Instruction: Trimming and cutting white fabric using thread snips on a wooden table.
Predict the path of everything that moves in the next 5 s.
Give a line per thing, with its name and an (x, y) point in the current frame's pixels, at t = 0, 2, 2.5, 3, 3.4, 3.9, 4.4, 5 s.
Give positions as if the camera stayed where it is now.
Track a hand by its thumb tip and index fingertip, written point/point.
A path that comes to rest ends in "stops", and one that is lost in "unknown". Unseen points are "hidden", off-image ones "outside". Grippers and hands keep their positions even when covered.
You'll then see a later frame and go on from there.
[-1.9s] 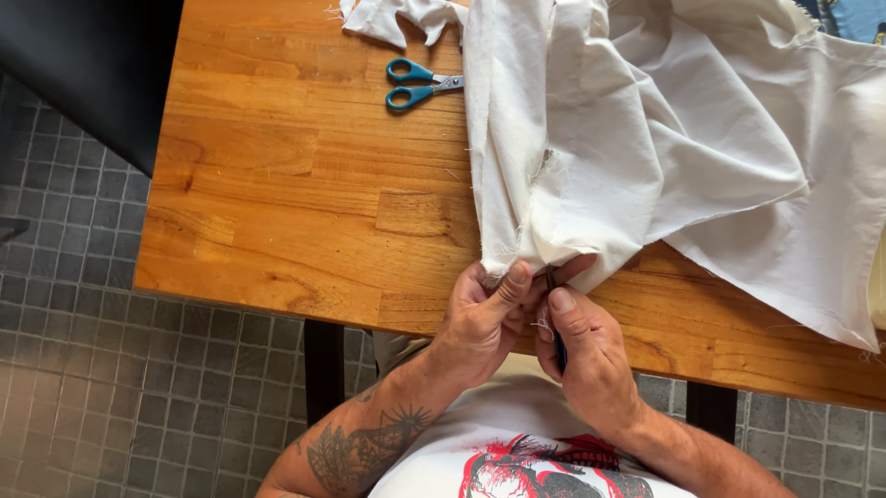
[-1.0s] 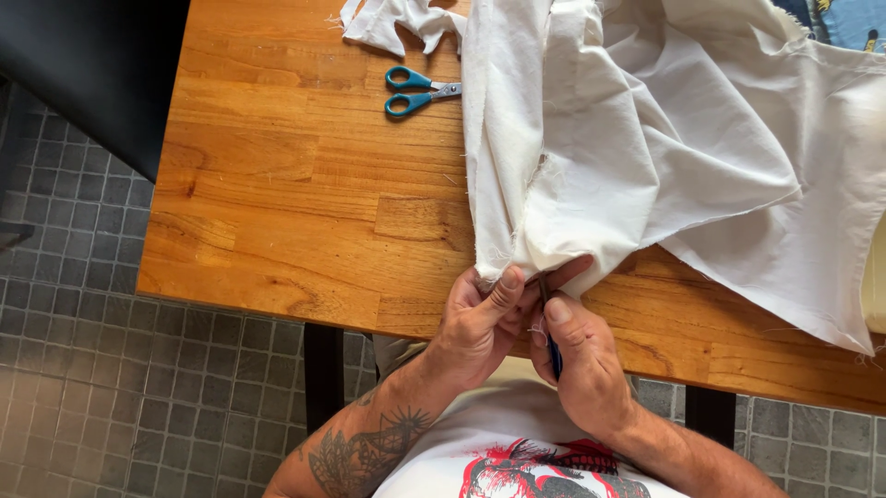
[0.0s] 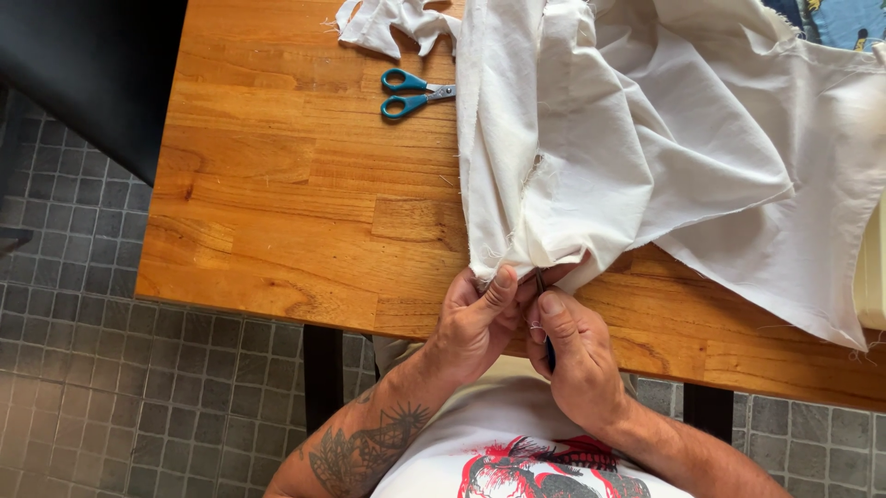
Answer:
large white fabric: (623, 141) (552, 85) (535, 81) (546, 81) (555, 101) (584, 103) (602, 105) (610, 99)
dark blue thread snips: (545, 322) hidden hidden hidden (528, 302) (505, 286) stops
left hand: (510, 275)/(556, 253) (486, 246)/(528, 215) (460, 233)/(502, 219) (460, 231)/(501, 200) (460, 242)/(493, 241) (459, 245)/(476, 300) (464, 245)/(488, 295) (466, 250)/(504, 263)

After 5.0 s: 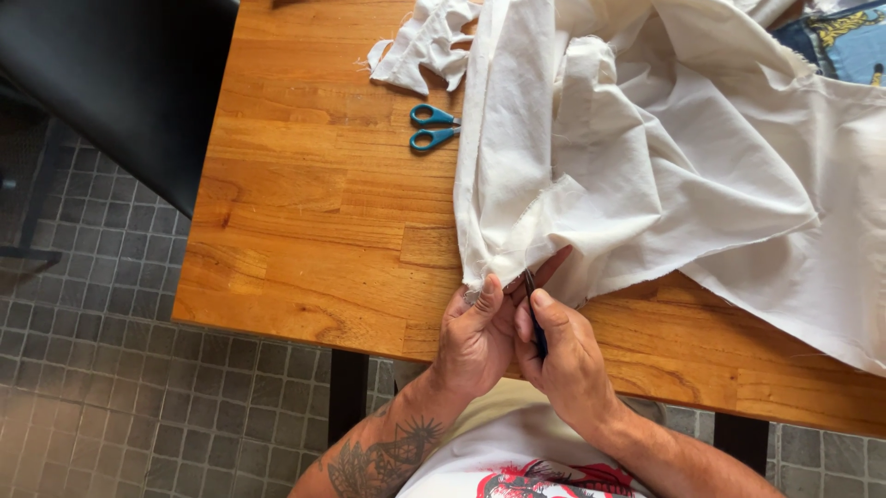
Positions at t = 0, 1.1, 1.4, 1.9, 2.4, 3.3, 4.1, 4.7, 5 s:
large white fabric: (634, 138) (641, 144) (637, 143) (603, 152) (599, 140) (620, 101) (647, 105) (643, 98) (654, 102)
dark blue thread snips: (534, 314) (536, 318) (535, 321) (561, 292) (590, 259) (621, 187) (623, 192) (583, 206) (556, 214)
left hand: (495, 279)/(532, 291) (491, 283)/(532, 261) (487, 284)/(538, 258) (471, 281)/(511, 254) (486, 304)/(554, 255) (557, 142)/(574, 166) (558, 165)/(550, 182) (536, 150)/(567, 147) (530, 158)/(570, 157)
right hand: (541, 294)/(530, 341) (539, 296)/(535, 343) (536, 304)/(535, 347) (562, 289)/(574, 299) (552, 257)/(557, 248) (603, 192)/(621, 167) (578, 190)/(589, 185) (596, 202)/(587, 219) (568, 206)/(563, 247)

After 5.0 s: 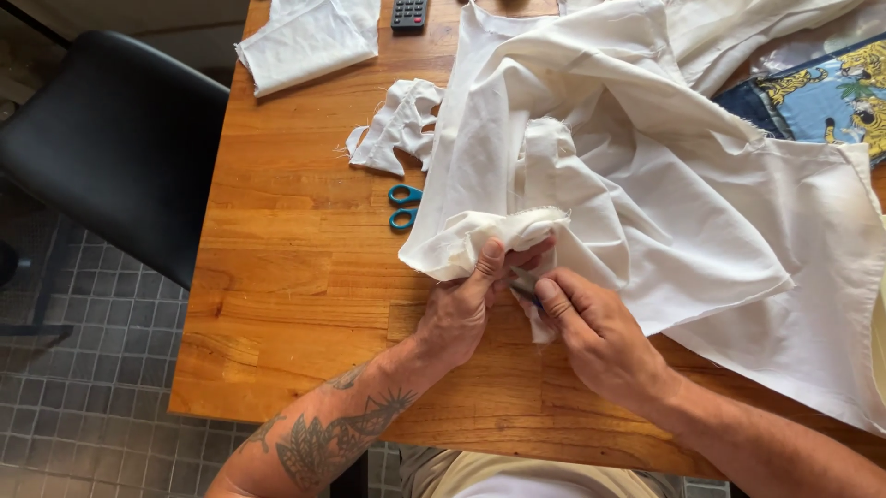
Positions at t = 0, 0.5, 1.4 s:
dark blue thread snips: (530, 292) (547, 314) (534, 305)
right hand: (540, 284)/(541, 323) (542, 277)/(519, 302) (538, 272)/(513, 303)

